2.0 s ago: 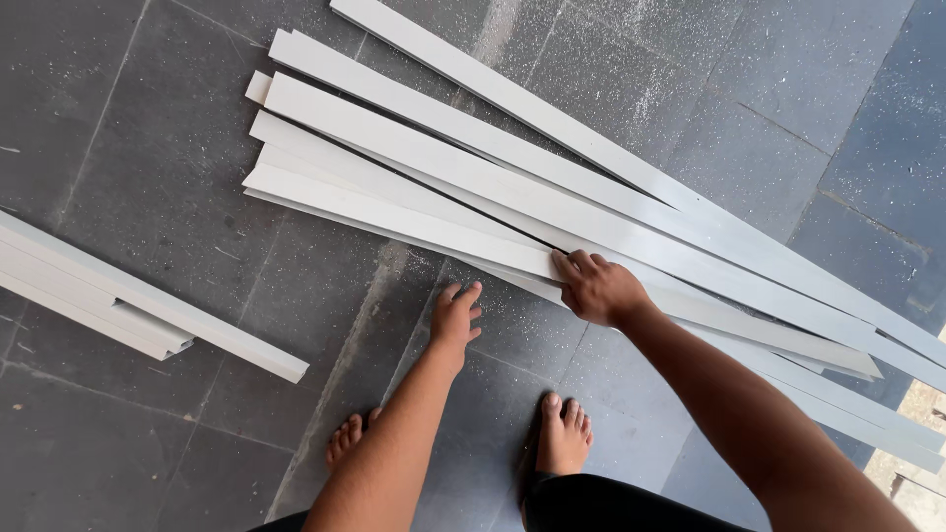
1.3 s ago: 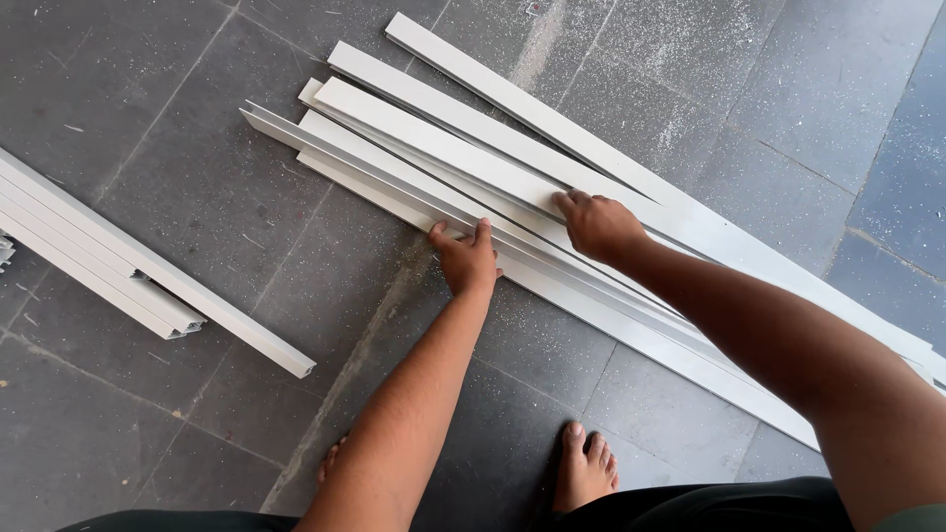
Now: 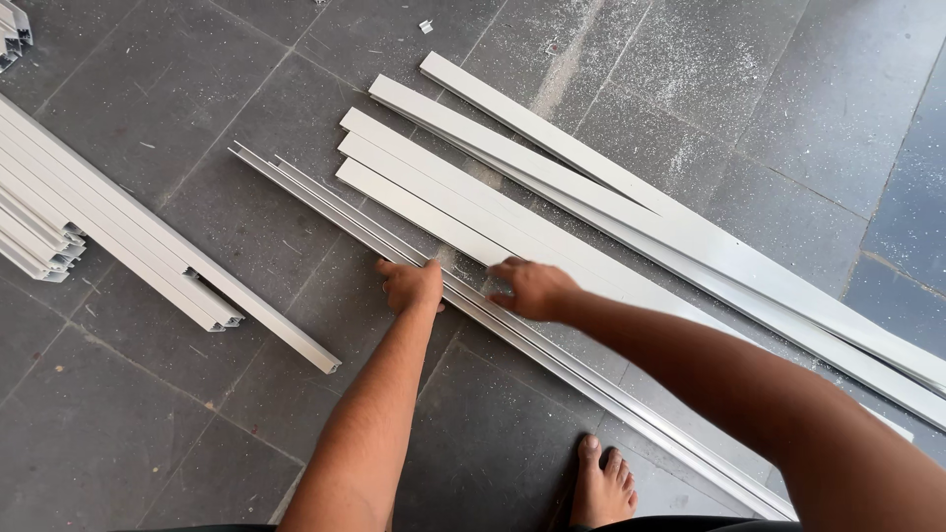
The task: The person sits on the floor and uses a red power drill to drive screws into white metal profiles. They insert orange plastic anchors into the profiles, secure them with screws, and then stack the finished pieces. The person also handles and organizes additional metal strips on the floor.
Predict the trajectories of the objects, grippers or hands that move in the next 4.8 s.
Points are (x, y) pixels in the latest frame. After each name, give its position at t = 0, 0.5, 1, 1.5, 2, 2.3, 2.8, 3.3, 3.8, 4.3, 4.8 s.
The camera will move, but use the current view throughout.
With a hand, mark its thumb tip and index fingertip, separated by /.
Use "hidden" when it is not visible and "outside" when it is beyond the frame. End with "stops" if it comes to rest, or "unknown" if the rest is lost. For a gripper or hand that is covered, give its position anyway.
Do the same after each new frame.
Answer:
pair of white metal channel profiles: (510, 331) (489, 314) (489, 311) (488, 311) (493, 311) (499, 313) (469, 282) (463, 271) (472, 247) (468, 240) (460, 243)
short white metal profile: (650, 228) (682, 192) (680, 202) (680, 202) (680, 202) (693, 192) (678, 142) (591, 113) stops
long white metal profile: (650, 248) (650, 248) (647, 233) (657, 229) stops
left hand: (432, 265)/(376, 262) (430, 261)/(374, 258) (429, 259)/(376, 256) (426, 259)/(375, 258) (427, 259)/(376, 258) (429, 257)/(377, 258) (427, 244)/(374, 246) (430, 235)/(423, 266) (433, 209)/(436, 244) (447, 200)/(439, 235) (440, 217)/(427, 245)
right hand: (497, 294)/(499, 259) (661, 191)/(669, 172) (591, 212)/(598, 193) (496, 297)/(488, 283) (545, 251)/(541, 227) (638, 192)/(649, 150) (718, 156)/(690, 131) (515, 219)/(511, 198) (511, 306)/(515, 251) (510, 285)/(514, 244) (484, 282)/(488, 232)

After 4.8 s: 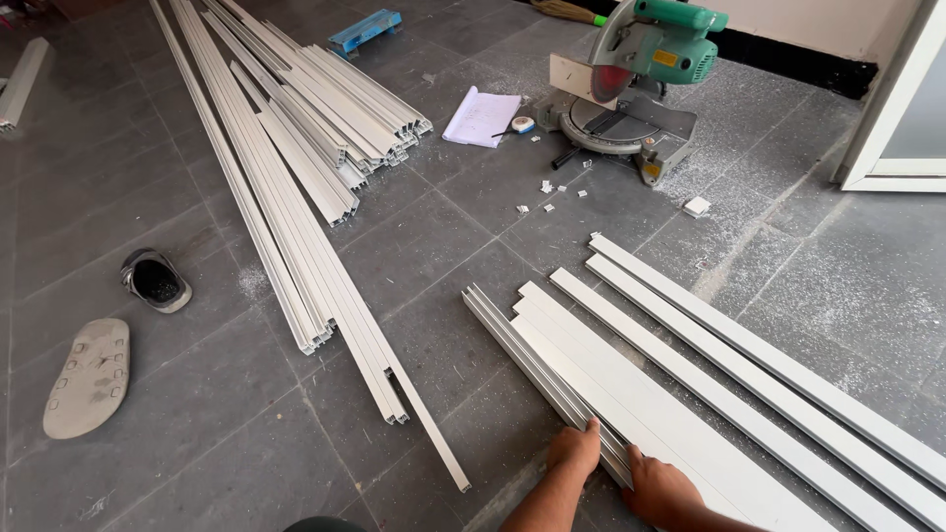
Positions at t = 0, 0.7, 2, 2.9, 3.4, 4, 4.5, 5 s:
pair of white metal channel profiles: (606, 446) outside outside outside outside (371, 396) (298, 367) (247, 320)
flat white metal profile: (695, 421) (695, 421) outside outside outside outside outside hidden
flat white metal profile: (687, 442) (687, 442) outside outside outside outside outside hidden
flat white metal profile: (677, 457) (677, 457) outside outside outside outside outside hidden
left hand: (594, 417)/(572, 439) (610, 507)/(603, 457) outside outside outside (261, 500)/(222, 468) outside outside
right hand: (624, 493)/(633, 445) outside outside outside outside (446, 516)/(468, 477) (293, 398)/(327, 373) (213, 332)/(250, 316)

